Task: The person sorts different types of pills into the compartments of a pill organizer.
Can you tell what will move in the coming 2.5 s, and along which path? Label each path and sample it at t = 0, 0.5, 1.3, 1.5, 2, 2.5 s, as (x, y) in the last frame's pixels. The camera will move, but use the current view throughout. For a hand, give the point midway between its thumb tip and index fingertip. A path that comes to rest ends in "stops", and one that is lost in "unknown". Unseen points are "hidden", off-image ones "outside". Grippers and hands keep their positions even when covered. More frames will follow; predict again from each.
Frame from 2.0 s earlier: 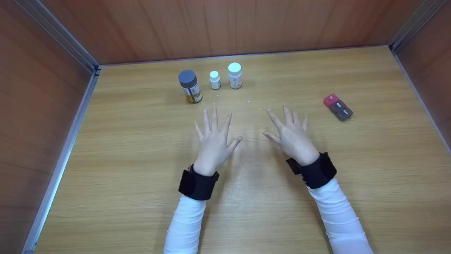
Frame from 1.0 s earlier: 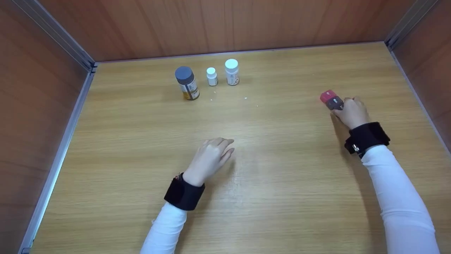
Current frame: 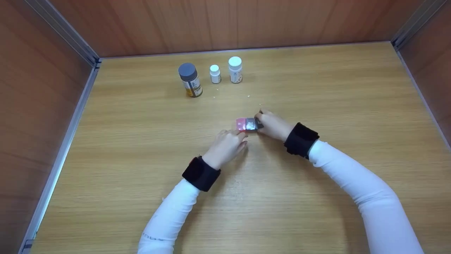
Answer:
left hand: (243, 140) (243, 123) stops
right hand: (255, 125) (251, 121) (251, 124) (252, 121) (251, 105) (249, 100)

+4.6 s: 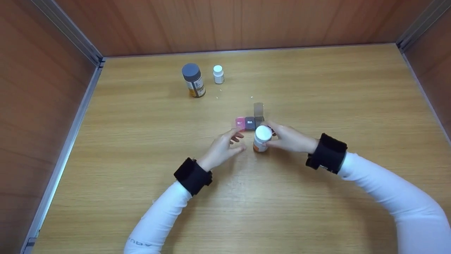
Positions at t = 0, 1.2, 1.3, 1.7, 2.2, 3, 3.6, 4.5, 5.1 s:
left hand: (241, 137) (258, 140) stops

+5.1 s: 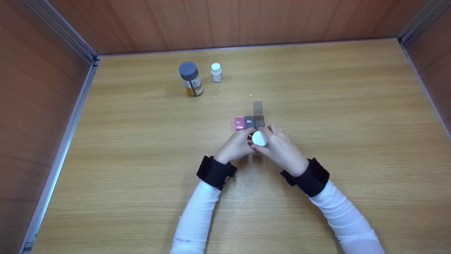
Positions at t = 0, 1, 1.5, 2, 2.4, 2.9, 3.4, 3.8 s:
white pill bottle with orange label: (259, 143) (259, 143) (259, 143) (261, 145) (267, 139) (274, 122) (279, 116) (277, 117)
white bottle cap: (259, 138) (298, 116) (308, 114) stops
left hand: (258, 143) (259, 144) (259, 144) (260, 145) (266, 140) (261, 125) (245, 127) (244, 126)
right hand: (252, 139) (296, 117) (305, 115) (295, 116) (267, 138) (272, 126) (278, 118) (276, 119)

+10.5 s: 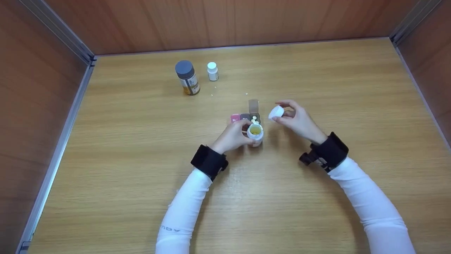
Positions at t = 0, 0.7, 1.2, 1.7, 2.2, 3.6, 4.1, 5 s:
white bottle cap: (276, 112) (256, 127) stops
right hand: (272, 111) (254, 128) (253, 131) (252, 132) (251, 126) (254, 127) (254, 129) (252, 130)

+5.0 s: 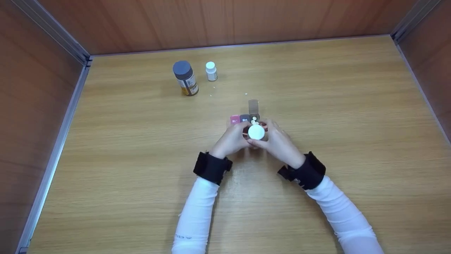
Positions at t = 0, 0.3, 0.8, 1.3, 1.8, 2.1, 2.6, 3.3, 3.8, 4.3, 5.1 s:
white pill bottle with orange label: (256, 138) (256, 137) (256, 138) (289, 104) (330, 91) stops
white bottle cap: (256, 132) (256, 132) (256, 132) (294, 97) (336, 84) stops
left hand: (253, 138) (253, 138) (253, 138) (249, 128) (231, 125) (230, 123) (233, 124) stops
right hand: (252, 132) (252, 133) (252, 133) (289, 100) (330, 84) (332, 84) (303, 86) (256, 112) (256, 131) (241, 124) (245, 120)

